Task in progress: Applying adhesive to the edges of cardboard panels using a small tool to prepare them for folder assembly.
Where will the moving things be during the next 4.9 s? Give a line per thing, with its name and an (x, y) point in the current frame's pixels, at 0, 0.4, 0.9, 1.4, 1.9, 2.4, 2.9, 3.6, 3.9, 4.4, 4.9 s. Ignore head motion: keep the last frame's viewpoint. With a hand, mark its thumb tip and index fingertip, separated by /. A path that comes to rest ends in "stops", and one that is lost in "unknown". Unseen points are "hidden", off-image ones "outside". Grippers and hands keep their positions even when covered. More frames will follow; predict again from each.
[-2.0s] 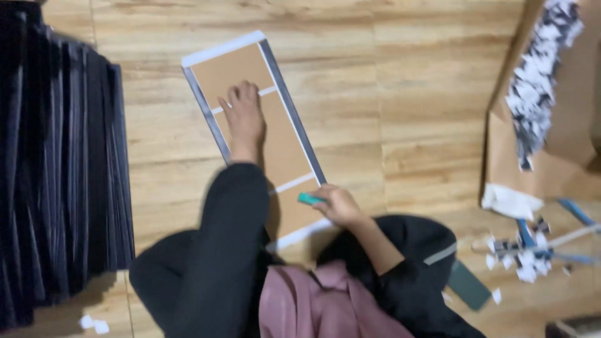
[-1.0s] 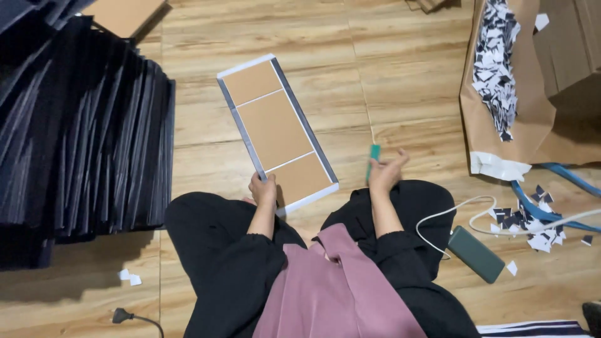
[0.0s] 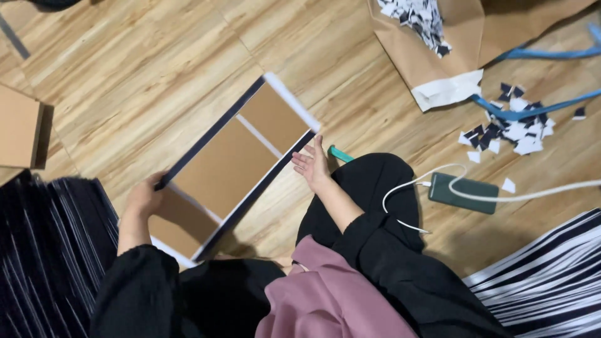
brown cardboard panel with dark border: (225, 171) (210, 171) (210, 197) (211, 194) (205, 184) (193, 194) (191, 197) (191, 199) (190, 197) (188, 197) (211, 193)
small teal tool: (342, 155) (342, 155) (342, 155) (342, 155) (342, 155) (342, 155) (251, 122) (276, 171) (266, 140) (272, 168) (339, 113)
left hand: (164, 189)/(166, 172) (269, 167)/(252, 145) (271, 195)/(256, 177) (274, 197)/(262, 148) (266, 180)/(265, 134) (267, 167)/(261, 140) (260, 165)/(255, 142) (258, 164)/(253, 145) (258, 165)/(246, 136) (269, 171)/(236, 135) (278, 148)/(284, 144)
right hand: (322, 135)/(307, 147) (294, 148)/(309, 132) (281, 175)/(290, 156) (283, 174)/(289, 155) (278, 174)/(274, 147) (272, 178)/(272, 154) (249, 128)/(245, 115) (276, 175)/(272, 167) (260, 144)/(260, 137) (272, 170)/(268, 164) (316, 134)/(331, 113)

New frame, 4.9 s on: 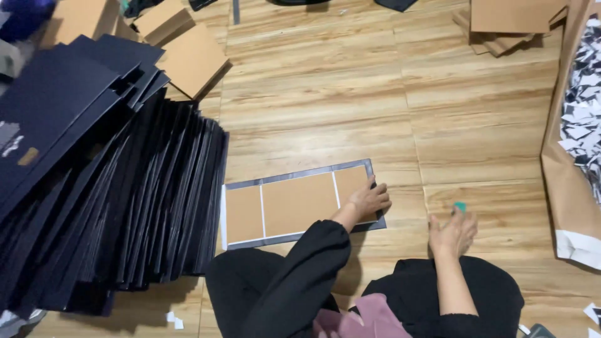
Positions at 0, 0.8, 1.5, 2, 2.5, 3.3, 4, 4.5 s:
brown cardboard panel with dark border: (300, 204) (363, 192) (317, 206) (311, 211) (308, 209) (302, 209) stops
small teal tool: (459, 210) (489, 232) (489, 232) (489, 232) (489, 232) (489, 221) (387, 167) (381, 195)
left hand: (380, 204)/(387, 204) (315, 125)/(316, 136) (304, 210)/(289, 191) (352, 231)/(348, 206) (394, 205)/(402, 203) (375, 217)/(379, 188) (371, 214)/(377, 188) (368, 212)/(372, 189)
right hand: (430, 217)/(455, 207) (447, 215)/(456, 211) (423, 208)/(401, 217) (383, 231)/(397, 215) (385, 232)/(393, 207) (452, 235)/(479, 228) (387, 175)/(387, 161) (382, 202)/(383, 193)

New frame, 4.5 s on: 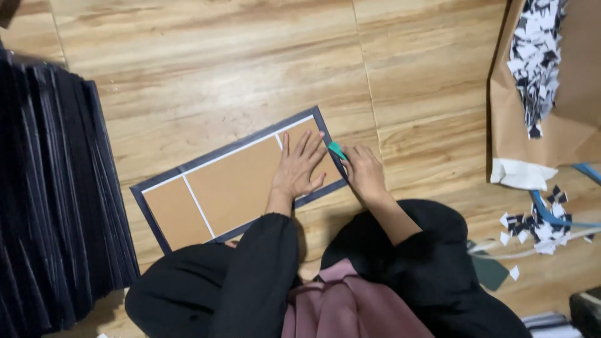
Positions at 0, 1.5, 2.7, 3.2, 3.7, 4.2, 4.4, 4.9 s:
brown cardboard panel with dark border: (241, 185) (243, 187) (253, 183) (276, 159) (276, 123) (274, 145) (283, 166) (279, 157)
small teal tool: (337, 151) (323, 108) (412, 196) (412, 196) (412, 196) (398, 182) (386, 176) (320, 79)
left hand: (326, 176)/(328, 147) (317, 169)/(310, 132) (164, 197)/(149, 202) (135, 190)/(125, 173) (107, 59)/(8, 42) (298, 199)/(287, 171) (307, 222)/(294, 192) (298, 174)/(287, 147)
right hand: (341, 162)/(340, 151) (321, 119)/(326, 108) (347, 170)/(349, 163) (382, 160)/(392, 152) (347, 200)/(356, 188) (410, 192)/(415, 178) (391, 191)/(396, 180) (327, 91)/(327, 64)

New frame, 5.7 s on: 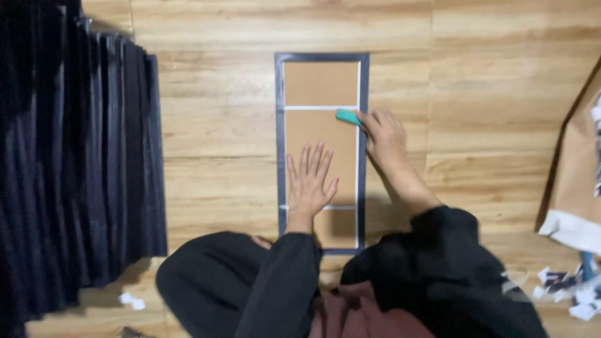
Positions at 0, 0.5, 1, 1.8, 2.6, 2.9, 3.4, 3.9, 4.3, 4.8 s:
brown cardboard panel with dark border: (322, 155) (321, 157) (319, 159) (322, 168) (345, 165) (317, 168) (315, 156) (291, 189) (289, 188) (282, 187)
small teal tool: (349, 117) (374, 34) (326, 89) (462, 204) (462, 204) (450, 185) (452, 184) (433, 174) (387, 153) (369, 245)
left hand: (336, 180)/(332, 150) (336, 180)/(324, 149) (334, 181)/(323, 149) (275, 201)/(266, 193) (285, 172)/(282, 152) (278, 161)/(266, 129) (328, 198)/(333, 174) (335, 224)/(326, 190) (348, 218)/(341, 185) (345, 221)/(339, 188)
right hand: (363, 126)/(357, 119) (385, 56)/(386, 40) (343, 100)/(338, 97) unknown

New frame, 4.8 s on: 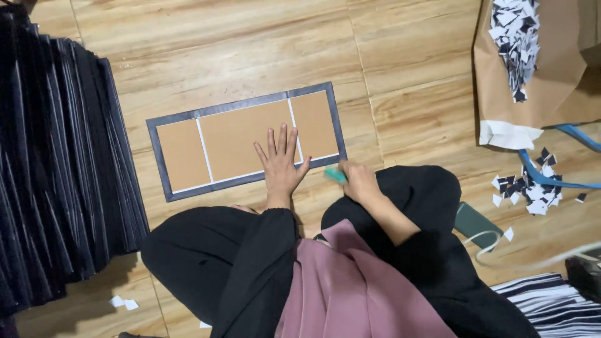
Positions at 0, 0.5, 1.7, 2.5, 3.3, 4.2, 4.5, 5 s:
brown cardboard panel with dark border: (248, 141) (249, 140) (259, 139) (245, 89) (270, 115) (266, 109) stops
small teal tool: (336, 175) (325, 80) (419, 137) (419, 137) (372, 138) (299, 16) (277, 39) outside
left hand: (310, 159)/(297, 128) (310, 156)/(295, 124) (183, 163)/(162, 163) (244, 92)/(208, 53) (288, 179)/(276, 156) (274, 146)/(258, 120) stops
right hand: (342, 184)/(341, 174) (331, 96)/(328, 79) (345, 143)/(347, 141) (318, 194)/(318, 182) (373, 141)/(374, 132) (306, 33)/(309, 10) (290, 56)/(285, 39) (306, 1)/outside

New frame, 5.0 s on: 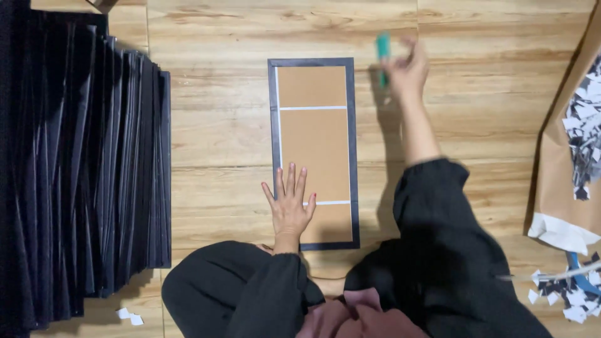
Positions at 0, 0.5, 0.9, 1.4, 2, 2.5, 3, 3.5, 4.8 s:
brown cardboard panel with dark border: (314, 155) (315, 156) (318, 161) (314, 158) (311, 155) (286, 178) (282, 171) (280, 178) (312, 181)
small teal tool: (383, 54) (348, 81) (357, 206) (363, 234) (438, 216) (392, 218) (375, 151) (376, 231) (416, 218)
left hand: (313, 194)/(304, 168) (313, 195)/(305, 168) (315, 199)/(307, 175) (280, 186)/(260, 173) (262, 148)/(264, 122) (339, 211)/(327, 179) (340, 208)/(325, 175) (337, 214)/(323, 180) (253, 211)/(229, 188)
right hand: (381, 62)/(401, 42) (356, 94)/(357, 91) (359, 211)/(360, 204) (353, 229)/(359, 214) (428, 205)/(442, 203) (380, 214)/(389, 198) (373, 163)/(372, 149) (373, 229)/(379, 212) (399, 205)/(406, 198)

